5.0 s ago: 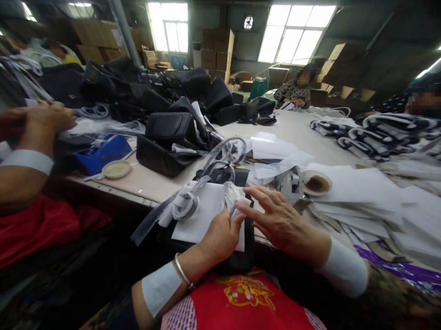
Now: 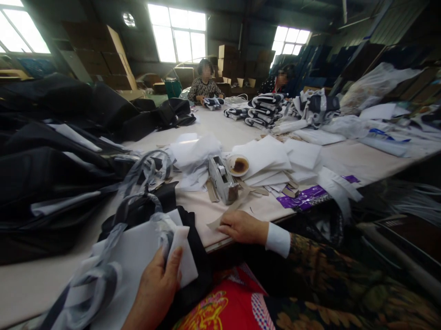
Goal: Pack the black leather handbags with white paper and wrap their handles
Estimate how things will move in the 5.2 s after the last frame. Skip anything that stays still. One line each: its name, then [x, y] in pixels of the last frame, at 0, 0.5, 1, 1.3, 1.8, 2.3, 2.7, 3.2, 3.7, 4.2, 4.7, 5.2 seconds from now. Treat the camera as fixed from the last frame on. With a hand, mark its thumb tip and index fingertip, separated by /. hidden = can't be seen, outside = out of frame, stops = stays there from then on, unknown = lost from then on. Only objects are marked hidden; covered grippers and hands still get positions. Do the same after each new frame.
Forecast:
black leather handbag with white paper and wrapped straps: [141, 261] [134, 268] [132, 272] [133, 270] [139, 272] [136, 274] [136, 267] [136, 266] [135, 268] [135, 265] [136, 264] [139, 263]
white and brown paper strip: [224, 218] [220, 224] [233, 216] [224, 212] [199, 259] [184, 243] [196, 247] [201, 271] [200, 251] [211, 255] [201, 266] [197, 256]
left hand: [182, 247]/[181, 248] [178, 250]/[179, 259] [176, 252]/[179, 256] [176, 252]/[179, 257] [165, 254]/[171, 261] [145, 263]/[162, 268] [143, 265]/[160, 269] [151, 261]/[165, 266] [153, 262]/[166, 261] [154, 261]/[166, 263] [154, 261]/[167, 261] [153, 264]/[165, 269]
right hand: [222, 227]/[226, 229] [228, 219]/[230, 220] [216, 213]/[221, 209] [220, 206]/[216, 211] [195, 255]/[202, 254] [192, 252]/[205, 259] [207, 254]/[213, 257] [181, 262]/[179, 261] [175, 244]/[181, 239] [186, 235]/[188, 236] [185, 254]/[183, 235] [179, 250]/[179, 254]

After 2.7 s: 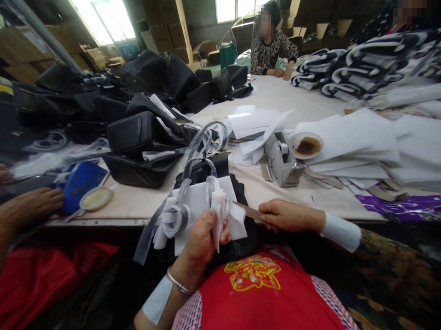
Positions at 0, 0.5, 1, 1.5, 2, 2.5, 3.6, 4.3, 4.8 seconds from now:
black leather handbag with white paper and wrapped straps: [207, 209] [206, 208] [205, 209] [205, 207] [206, 207] [209, 207] [182, 224] stops
white and brown paper strip: [249, 212] [255, 232] [259, 215] [269, 223] [260, 228] [252, 219] [215, 216] [212, 214] [208, 213]
left hand: [213, 209]/[223, 217] [218, 209]/[225, 216] [219, 210]/[226, 213] [221, 209]/[226, 214] [221, 209]/[227, 213] [220, 211]/[226, 219] [213, 222]/[216, 220] [209, 221]/[221, 222] [208, 221]/[219, 225]
right hand: [261, 221]/[266, 225] [238, 218]/[234, 217] [237, 202]/[240, 200] [247, 198]/[246, 200] [246, 213]/[241, 198] [237, 208]/[236, 212] [215, 219]/[219, 217] [211, 223]/[215, 221] [208, 223]/[218, 225]

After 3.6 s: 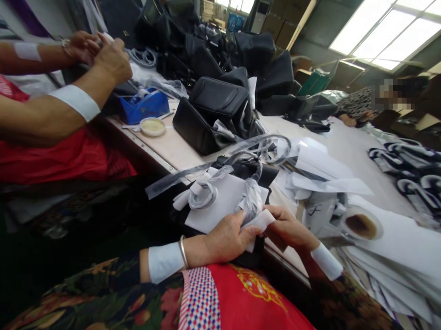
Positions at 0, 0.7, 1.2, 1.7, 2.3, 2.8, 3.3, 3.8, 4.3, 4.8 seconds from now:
white and brown paper strip: [259, 222] [257, 217] [254, 214] [254, 215] [256, 215] [256, 214] [253, 211] [265, 224] [254, 217] [258, 224]
left hand: [261, 228]/[259, 227] [257, 224]/[255, 229] [256, 223]/[253, 231] [258, 223]/[257, 229] [258, 222]/[249, 235] [259, 219]/[251, 225] [255, 218]/[249, 220] [258, 218]/[253, 222] [258, 225]/[254, 227] [254, 218]/[249, 228]
right hand: [256, 224]/[256, 224] [258, 227]/[253, 225] [256, 224]/[253, 231] [252, 217]/[255, 223] [255, 224]/[259, 230] [257, 224]/[265, 229] [253, 226]/[262, 231] [263, 218]/[259, 214] [257, 214]/[254, 212] [254, 210]/[251, 205]

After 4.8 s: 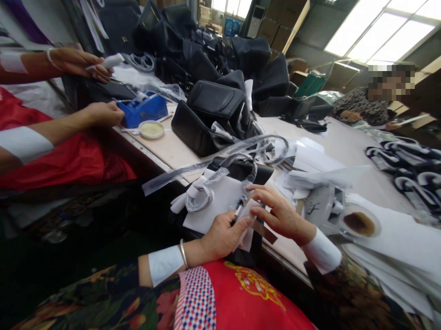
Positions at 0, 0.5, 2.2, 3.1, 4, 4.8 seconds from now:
white and brown paper strip: [256, 223] [246, 219] [242, 210] [241, 210] [242, 213] [244, 219]
right hand: [252, 209]/[249, 205] [238, 212]/[245, 216] [242, 211]/[244, 217] [245, 214]/[237, 210] [239, 209]/[247, 215] [249, 226]/[246, 222]

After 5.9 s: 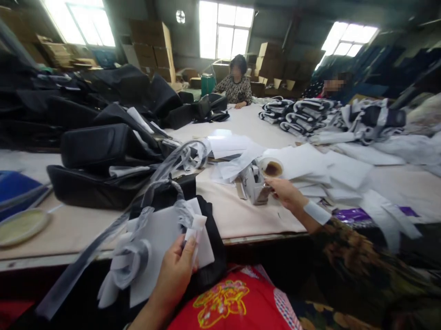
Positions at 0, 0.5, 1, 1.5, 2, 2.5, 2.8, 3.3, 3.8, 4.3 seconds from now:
white and brown paper strip: [196, 226] [196, 226] [197, 227] [191, 236] [192, 236] [194, 231] [191, 229] [184, 233] [197, 231] [194, 233]
small piece of clear tape: [265, 184] [268, 201] [209, 237] [195, 238] [194, 236] hidden hidden hidden hidden hidden
left hand: [196, 237]/[198, 238] [197, 237]/[198, 239] [196, 239]/[199, 241] [194, 241]/[197, 244] [194, 243]/[197, 244] [195, 240]/[197, 241] [190, 244]/[196, 243] [199, 251]/[198, 247] [200, 258]/[190, 235] [193, 255]/[188, 231]
right hand: [264, 177]/[265, 182] [268, 194]/[269, 199] [214, 240]/[217, 247] [194, 236]/[203, 247] [192, 235]/[207, 245] [198, 240]/[199, 244] [195, 240]/[198, 242] [190, 243]/[191, 248] [197, 236]/[199, 221] [205, 233]/[200, 224]

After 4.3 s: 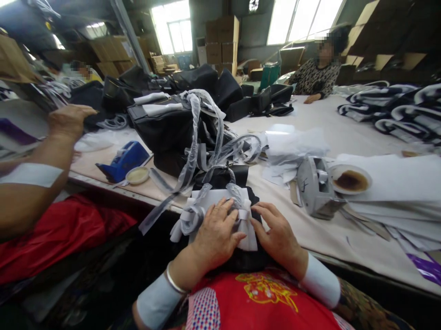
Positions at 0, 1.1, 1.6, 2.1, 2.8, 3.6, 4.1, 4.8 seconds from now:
black leather handbag with white paper and wrapped straps: [220, 218] [286, 235] [262, 220] [268, 221] [258, 229] [265, 224] [264, 227] [258, 226]
right hand: [253, 218]/[249, 209] [332, 298]/[248, 196] [312, 211]/[307, 199] [306, 197]/[294, 190] [291, 219]/[287, 207] [315, 222]/[296, 220] [313, 223]/[286, 214] [278, 200]/[274, 183]

